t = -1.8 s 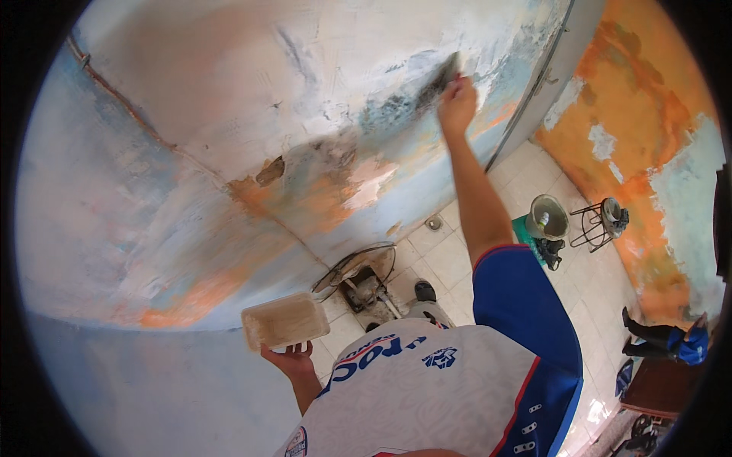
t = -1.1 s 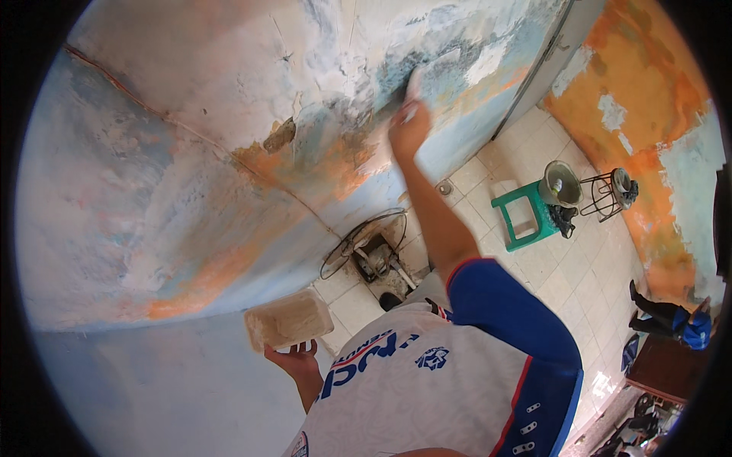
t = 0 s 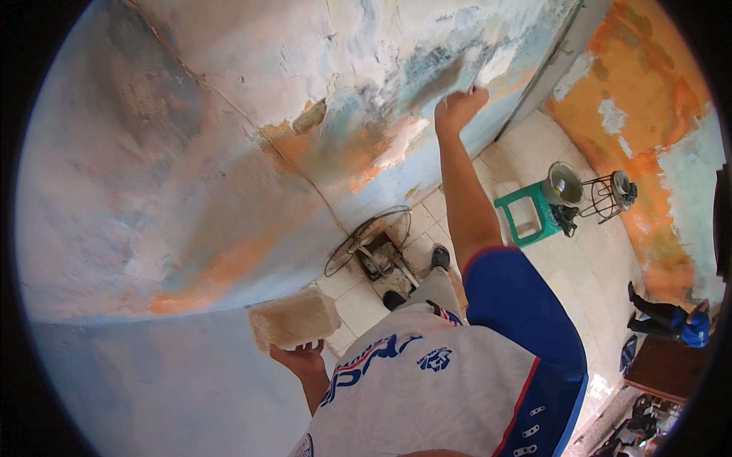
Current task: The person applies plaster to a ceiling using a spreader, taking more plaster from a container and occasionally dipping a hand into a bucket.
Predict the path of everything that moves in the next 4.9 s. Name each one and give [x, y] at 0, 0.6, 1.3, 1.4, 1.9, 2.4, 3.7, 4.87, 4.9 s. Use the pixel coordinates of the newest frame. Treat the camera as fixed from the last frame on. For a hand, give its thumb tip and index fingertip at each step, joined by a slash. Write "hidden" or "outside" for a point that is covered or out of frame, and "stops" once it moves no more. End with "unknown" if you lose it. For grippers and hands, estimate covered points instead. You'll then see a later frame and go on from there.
translucent rectangular plastic tub: [294, 320] [296, 317] [306, 305] [305, 308] [306, 313] [311, 301] [313, 308] [442, 268] [457, 265]
red plaster spreader: [471, 88] [477, 90] [488, 44] [442, 55] [457, 58] [484, 84] [393, 131] [503, 223] [514, 222]
left hand: [272, 343]/[280, 328] [275, 344]/[283, 329] [282, 330]/[291, 315] [282, 331]/[291, 316] [285, 337]/[295, 324] [288, 328]/[299, 313] [292, 337]/[302, 321] [415, 279]/[414, 258] [431, 274]/[430, 254]
right hand: [451, 100]/[460, 94] [451, 103]/[454, 103] [469, 56]/[479, 51] [435, 70]/[443, 63] [443, 80]/[447, 77] [479, 83]/[481, 86] [396, 131]/[398, 128] [510, 220]/[506, 214] [519, 222]/[515, 216]

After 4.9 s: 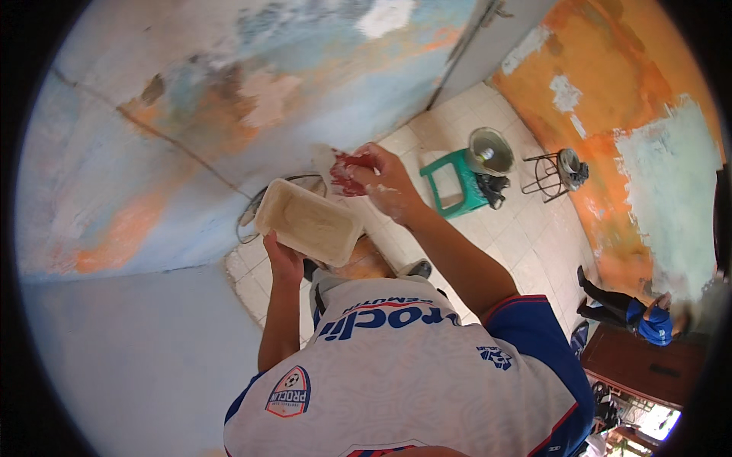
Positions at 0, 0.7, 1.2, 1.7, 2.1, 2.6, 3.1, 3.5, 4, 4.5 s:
translucent rectangular plastic tub: [309, 223] [473, 185] [478, 156] [473, 168] [483, 172] [483, 171] [483, 172] [481, 179] stops
red plaster spreader: [344, 171] [502, 169] [488, 154] [479, 165] [488, 171] [485, 168] [485, 167] [483, 174] stops
small white bottle with green label: hidden [481, 154] [481, 154] [481, 154] [481, 154] [481, 154] [477, 156] [472, 162] [467, 169] [461, 175]
round white bottle cap: hidden [486, 148] [486, 148] [486, 148] [486, 148] [486, 148] hidden hidden hidden [457, 174]
left hand: [273, 230]/[284, 211] [455, 176]/[448, 171] [460, 146]/[451, 145] [461, 162]/[452, 161] [479, 171]/[465, 168] [480, 171]/[465, 169] [480, 173]/[467, 170] [478, 180]/[465, 178] stops
right hand: [348, 171]/[349, 164] [507, 173]/[506, 169] [527, 162]/[524, 164] [480, 175]/[481, 177] [475, 174]/[473, 171] [486, 180]/[487, 182] [466, 161]/[465, 163] [473, 173]/[470, 169] [470, 169]/[469, 167] [466, 180]/[466, 181]

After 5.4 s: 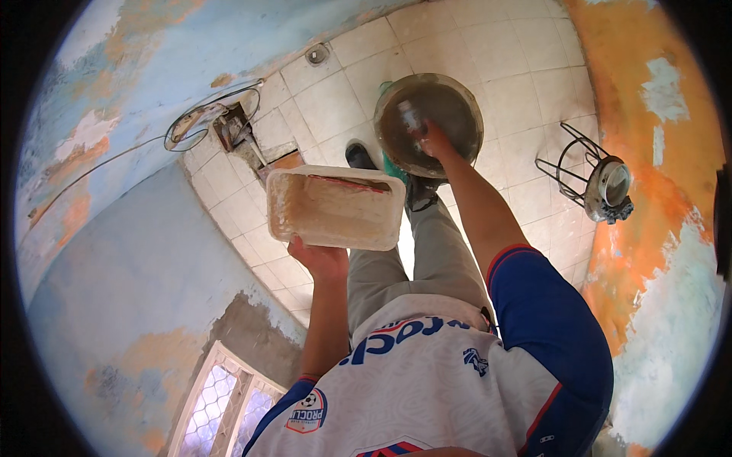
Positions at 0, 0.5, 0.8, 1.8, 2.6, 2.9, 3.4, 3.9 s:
translucent rectangular plastic tub: [335, 208] [334, 206] [337, 204] [357, 176] [349, 183] [346, 184] [350, 175] [371, 149]
red plaster spreader: [350, 185] [351, 184] [352, 183] [373, 155] [363, 162] [362, 164] [366, 157] [386, 128]
small white bottle with green label: [412, 120] hidden hidden hidden hidden hidden [441, 137] hidden
round white bottle cap: [405, 107] hidden hidden hidden [452, 119] [449, 114] [455, 129] [409, 189]
left hand: [291, 230]/[303, 197] [290, 231]/[304, 197] [291, 223]/[305, 193] [311, 194]/[322, 167] [304, 205]/[316, 178] [303, 203]/[314, 176] [310, 197]/[320, 176] [336, 173]/[323, 153]
right hand: [411, 128]/[421, 122] [417, 135]/[426, 132] [417, 138]/[424, 128] [435, 140]/[444, 131] [446, 123]/[452, 107] [441, 120]/[448, 106] [454, 132]/[461, 114] [436, 158]/[451, 118]

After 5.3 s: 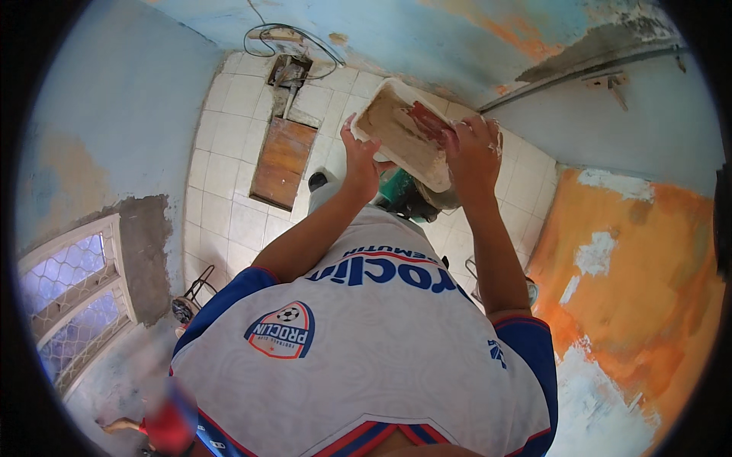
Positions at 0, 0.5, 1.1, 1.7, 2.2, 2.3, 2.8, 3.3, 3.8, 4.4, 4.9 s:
translucent rectangular plastic tub: [406, 133] [291, 79] [205, 73] [199, 85] [202, 91] [202, 90] [212, 94] [222, 92] [231, 91] [222, 95] [220, 92]
red plaster spreader: [428, 122] [298, 85] [209, 73] [206, 77] [203, 91] [199, 88] [221, 89] [230, 85] [223, 91] stops
left hand: [376, 138]/[361, 115] [267, 99]/[256, 79] [187, 99]/[189, 75] [183, 107]/[182, 86] [186, 114]/[186, 91] [185, 112]/[188, 90] [195, 109]/[197, 88] [205, 108]/[205, 89] [213, 111]/[212, 91] [211, 118]/[201, 97] [216, 114]/[202, 92]
right hand: [444, 133]/[452, 123] [308, 92]/[310, 83] [215, 79]/[213, 67] [213, 86]/[208, 77] [208, 95]/[205, 90] [203, 94]/[199, 88] [223, 96]/[222, 86] [232, 93]/[236, 84] [224, 100]/[228, 90] [226, 103]/[226, 92] [232, 97]/[233, 87]

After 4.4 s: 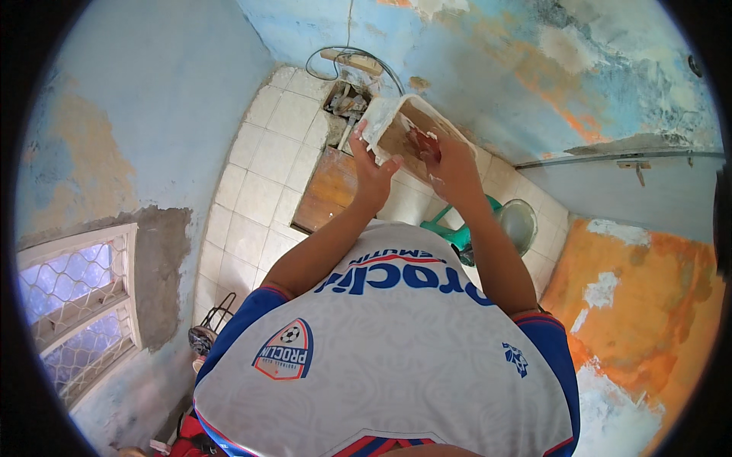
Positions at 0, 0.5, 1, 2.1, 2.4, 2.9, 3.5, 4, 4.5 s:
translucent rectangular plastic tub: [414, 139] [413, 136] [417, 139] [425, 145] [426, 143] [424, 143] [423, 145] [417, 142] [463, 113]
red plaster spreader: [424, 144] [429, 142] [427, 147] [448, 150] [451, 154] [453, 151] [442, 150] [464, 155] [519, 127]
left hand: [400, 162]/[368, 126] [409, 160]/[372, 122] [402, 162]/[369, 120] [424, 177]/[385, 119] [423, 175]/[380, 117] [413, 171]/[374, 118] [413, 168]/[374, 121] [400, 151]/[374, 132] [445, 108]/[422, 100]
right hand: [431, 154]/[425, 140] [440, 151]/[439, 140] [438, 152]/[433, 137] [453, 159]/[450, 149] [457, 169]/[458, 157] [457, 166]/[460, 153] [444, 166]/[448, 155] [465, 169]/[470, 154] [518, 139]/[519, 131]

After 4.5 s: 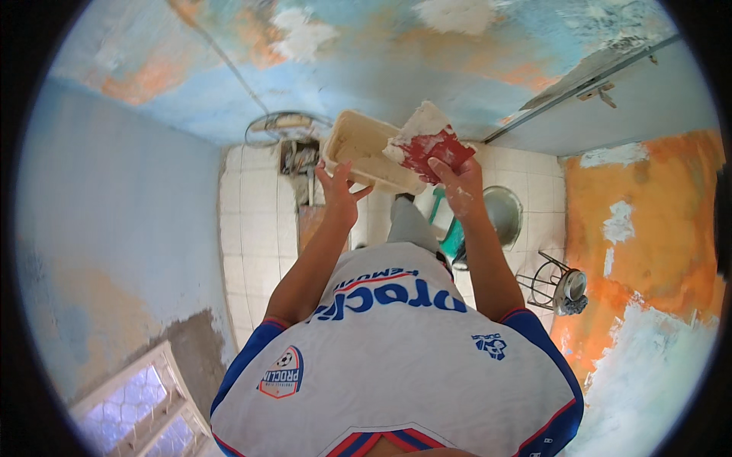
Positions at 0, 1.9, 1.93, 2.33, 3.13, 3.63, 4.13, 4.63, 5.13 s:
translucent rectangular plastic tub: [372, 152] [468, 53] [468, 52] [471, 50] [461, 57] [462, 58] [457, 69] [394, 75] [411, 78]
red plaster spreader: [429, 144] [525, 54] [523, 56] [534, 57] [524, 59] [534, 65] [596, 54] [505, 3] [600, 24]
left hand: [347, 162]/[330, 158] [448, 45]/[431, 52] [448, 45]/[432, 53] [451, 45]/[431, 50] [437, 48]/[422, 57] [440, 50]/[418, 59] [434, 56]/[416, 67] [372, 71]/[366, 80] [387, 73]/[382, 82]
right hand: [431, 159]/[432, 147] [529, 60]/[529, 52] [526, 62]/[526, 54] [541, 63]/[539, 56] [533, 64]/[523, 56] [539, 68]/[536, 60] [585, 48]/[591, 50] [504, 16]/[514, 5] [588, 35]/[595, 34]

